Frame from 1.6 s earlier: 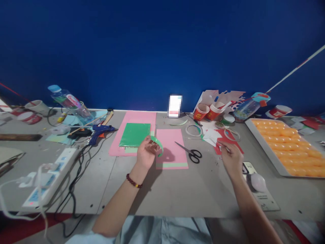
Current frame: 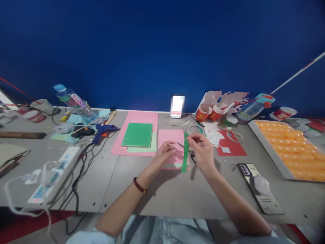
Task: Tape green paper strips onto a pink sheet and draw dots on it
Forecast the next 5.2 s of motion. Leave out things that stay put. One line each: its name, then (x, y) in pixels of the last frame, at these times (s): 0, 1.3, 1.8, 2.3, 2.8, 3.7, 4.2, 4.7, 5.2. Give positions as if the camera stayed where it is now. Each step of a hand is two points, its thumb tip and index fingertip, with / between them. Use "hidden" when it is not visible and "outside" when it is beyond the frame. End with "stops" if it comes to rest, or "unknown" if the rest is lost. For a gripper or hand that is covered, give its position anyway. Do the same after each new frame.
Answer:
green paper strip: (186, 152) (186, 154) (177, 165) (175, 167) (175, 167) (175, 168) (174, 165) (177, 182) (174, 174)
left hand: (167, 154)/(166, 146) (164, 159)/(161, 147) (154, 166)/(154, 156) (150, 169)/(153, 158) (149, 170)/(153, 159) (149, 169)/(151, 158) (148, 169)/(149, 158) (161, 179)/(163, 168) (149, 172)/(151, 161)
right hand: (179, 140)/(180, 141) (194, 154)/(195, 154) (183, 165)/(183, 166) (183, 169)/(181, 171) (182, 169)/(180, 171) (184, 171)/(184, 174) (184, 170)/(184, 173) (172, 189)/(166, 184) (180, 178)/(175, 178)

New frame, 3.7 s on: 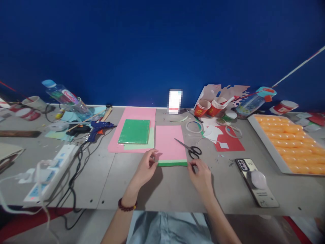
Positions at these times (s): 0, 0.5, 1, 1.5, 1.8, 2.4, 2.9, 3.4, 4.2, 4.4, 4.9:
green paper strip: (173, 164) (171, 161) (174, 179) (171, 170) (172, 166) stops
left hand: (147, 166)/(148, 155) (145, 166)/(146, 154) (158, 176)/(160, 164) (146, 169)/(148, 157) (145, 167)/(148, 156) (145, 165)/(147, 155) (147, 162)/(148, 155) (147, 162)/(148, 155) (146, 164)/(148, 155) stops
right hand: (182, 167)/(181, 170) (182, 165)/(181, 168) (169, 184)/(163, 180) (177, 174)/(173, 174) (178, 167)/(175, 163) stops

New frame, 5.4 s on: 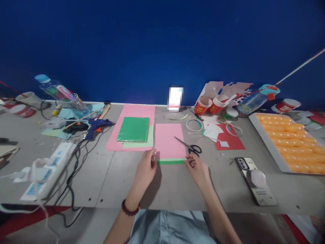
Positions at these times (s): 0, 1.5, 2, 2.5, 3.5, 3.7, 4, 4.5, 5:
green paper strip: (172, 162) (175, 162) (158, 161) (158, 161) (158, 161) (158, 161) (157, 161) (156, 159) (140, 158)
left hand: (144, 165)/(148, 154) (161, 170)/(165, 163) (174, 168)/(174, 165) (172, 166)/(172, 165) (172, 167)/(171, 165) (169, 166)/(172, 163) (165, 165)/(171, 160) (138, 159)/(138, 154) (114, 158)/(113, 156)
right hand: (177, 163)/(177, 162) (178, 166)/(177, 159) (180, 167)/(178, 160) (179, 166)/(178, 158) (179, 167)/(178, 158) (181, 168)/(176, 161) (180, 173)/(171, 167) (180, 175)/(168, 168) (179, 176)/(168, 168)

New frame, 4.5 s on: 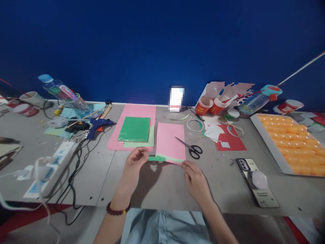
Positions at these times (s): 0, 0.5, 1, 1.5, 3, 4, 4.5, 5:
green paper strip: (157, 159) (140, 158) (146, 172) (170, 178) (181, 168) (179, 166) (181, 166) (171, 162)
left hand: (139, 159)/(138, 154) (115, 158)/(114, 155) (141, 175)/(141, 163) (159, 183)/(160, 161) (145, 176)/(151, 172) (152, 173)/(157, 171) (155, 173)/(160, 173) (145, 163)/(143, 162)
right hand: (180, 176)/(169, 168) (179, 176)/(169, 168) (161, 180)/(157, 172) (164, 178)/(160, 179) (183, 169)/(184, 170) (184, 165)/(182, 161) (187, 164)/(185, 160) (179, 166)/(180, 166)

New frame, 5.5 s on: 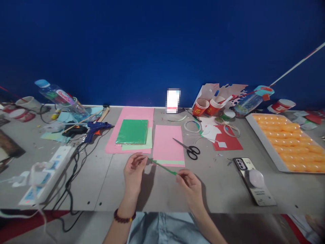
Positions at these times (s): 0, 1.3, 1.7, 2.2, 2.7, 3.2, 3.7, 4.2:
left hand: (137, 161)/(131, 157) (143, 164)/(141, 157) (142, 164)/(142, 158) stops
right hand: (169, 178)/(169, 178) (176, 167)/(176, 163) (176, 168)/(175, 163) stops

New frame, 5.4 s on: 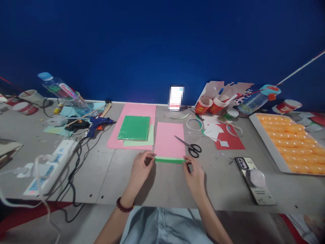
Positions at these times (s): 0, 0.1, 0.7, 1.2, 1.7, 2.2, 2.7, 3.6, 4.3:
left hand: (142, 162)/(144, 158) (142, 162)/(144, 158) (141, 162)/(142, 153) (137, 162)/(143, 157) (151, 174)/(153, 164) (156, 178)/(155, 163) (156, 178)/(157, 163) (158, 181)/(161, 164) (162, 180)/(163, 162)

